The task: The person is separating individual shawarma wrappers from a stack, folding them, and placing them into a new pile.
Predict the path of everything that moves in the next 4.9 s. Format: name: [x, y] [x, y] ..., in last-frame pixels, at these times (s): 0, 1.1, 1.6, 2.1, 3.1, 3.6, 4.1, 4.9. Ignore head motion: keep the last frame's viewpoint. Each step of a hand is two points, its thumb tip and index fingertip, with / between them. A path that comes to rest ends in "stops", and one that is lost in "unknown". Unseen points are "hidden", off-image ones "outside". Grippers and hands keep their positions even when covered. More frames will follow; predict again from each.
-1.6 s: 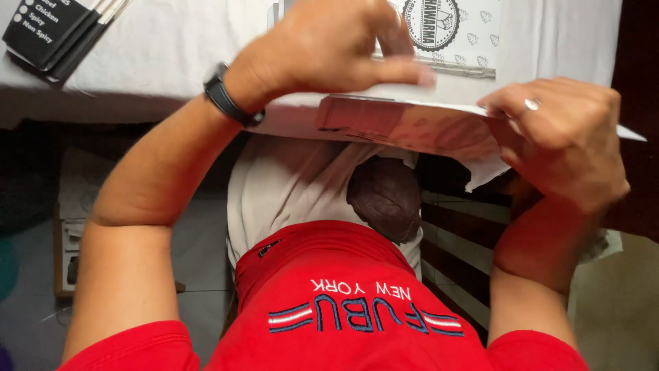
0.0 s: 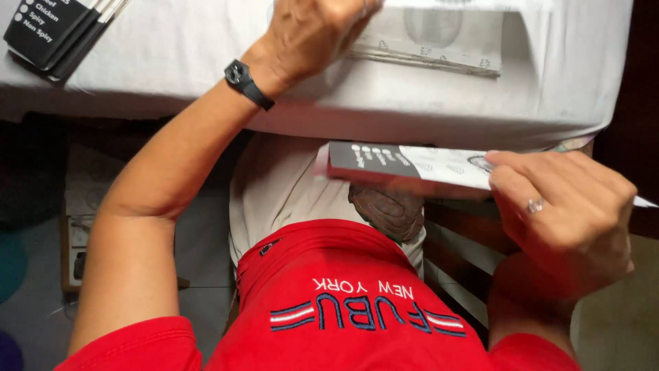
bundle of printed shawarma wrappers: [458, 173] [429, 116] [469, 163] [467, 148] [430, 114] [450, 165] [465, 164] [427, 112]
single printed shawarma wrapper: [422, 21] [406, 15] hidden hidden hidden hidden hidden hidden
single printed shawarma wrapper: hidden [428, 79] [418, 46] [410, 18] [408, 14] hidden hidden hidden
single printed shawarma wrapper: hidden hidden hidden hidden [428, 81] [422, 43] [418, 14] [410, 10]
left hand: [376, 1]/[353, 11] [404, 101]/[395, 88] unknown
right hand: [499, 168]/[499, 182] [426, 99]/[462, 68] [496, 199]/[493, 216] [491, 148]/[497, 174] [427, 91]/[460, 56] [481, 185]/[484, 180] [521, 143]/[504, 145] [440, 93]/[468, 74]

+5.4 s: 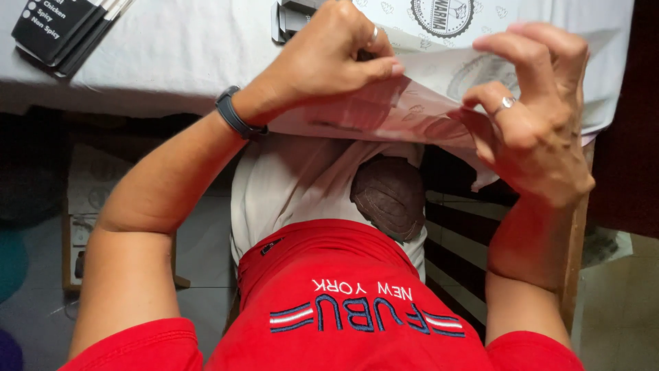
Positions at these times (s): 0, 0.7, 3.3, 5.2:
bundle of printed shawarma wrappers: [427, 101] [435, 84] [387, 161] hidden
left hand: [402, 66]/[389, 72] [325, 65]/[331, 79] [315, 109]/[327, 109] unknown
right hand: [451, 92]/[479, 96] [537, 60]/[524, 42] [411, 204]/[419, 119] unknown

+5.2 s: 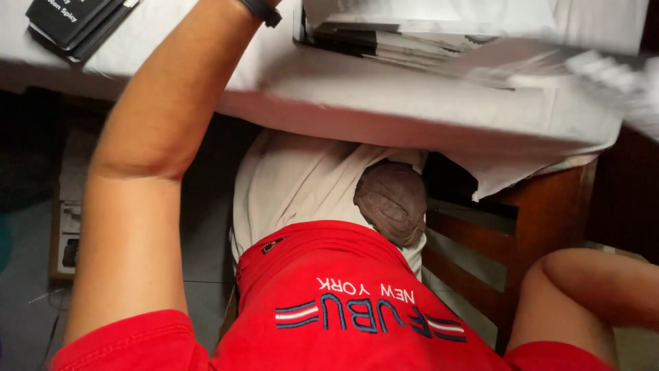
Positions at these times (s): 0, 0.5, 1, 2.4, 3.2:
thick stack of shawarma wrappers: [422, 49] [422, 49] [438, 38] [424, 45] [426, 49]

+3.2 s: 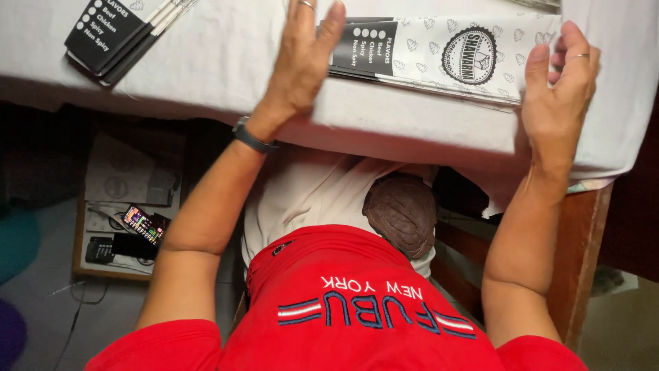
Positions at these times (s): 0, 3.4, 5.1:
thick stack of shawarma wrappers: [438, 57] [450, 44] [450, 44]
bundle of printed shawarma wrappers: hidden [479, 189] [464, 150]
left hand: [339, 6]/outside [429, 61]/[402, 33] [446, 44]/[402, 32]
right hand: [542, 42]/[566, 25] [589, 230]/[566, 183] [543, 137]/[528, 154]

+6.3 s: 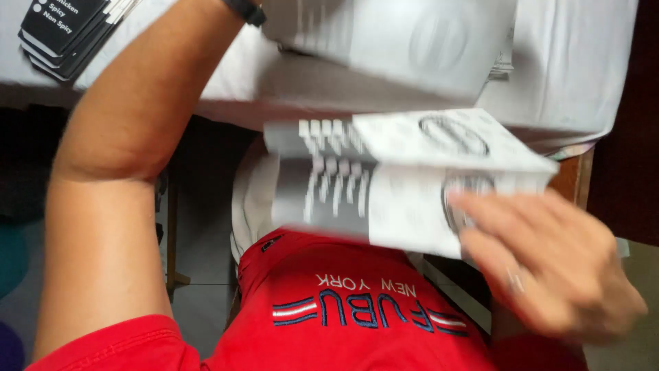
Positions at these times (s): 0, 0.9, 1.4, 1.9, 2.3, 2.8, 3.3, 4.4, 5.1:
thick stack of shawarma wrappers: [402, 43] [402, 43] [402, 43] [406, 20] [414, 28] [415, 32] [420, 36] [416, 24] [423, 27]
bundle of printed shawarma wrappers: [422, 185] [409, 109] [200, 34] stops
right hand: [477, 243]/[475, 232] [476, 75]/[463, 104] [426, 18]/outside [433, 95]/outside [448, 87]/outside [412, 58]/outside [419, 62]/[434, 33] [448, 50]/[450, 53] [444, 92]/[468, 23]

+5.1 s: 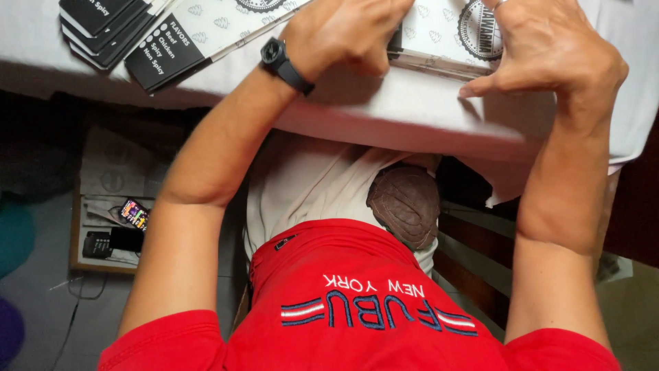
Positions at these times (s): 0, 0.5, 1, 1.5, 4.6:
bundle of printed shawarma wrappers: [227, 23] [227, 23] [227, 23] [227, 23] [414, 85]
left hand: [375, 54]/[393, 18] [398, 67]/outside [390, 32]/[392, 22] [393, 62]/[385, 38] [410, 22]/[433, 9]
right hand: [465, 98]/[495, 29] [459, 97]/[477, 13] [405, 92]/[421, 63] [562, 83]/[558, 117] [505, 37]/outside

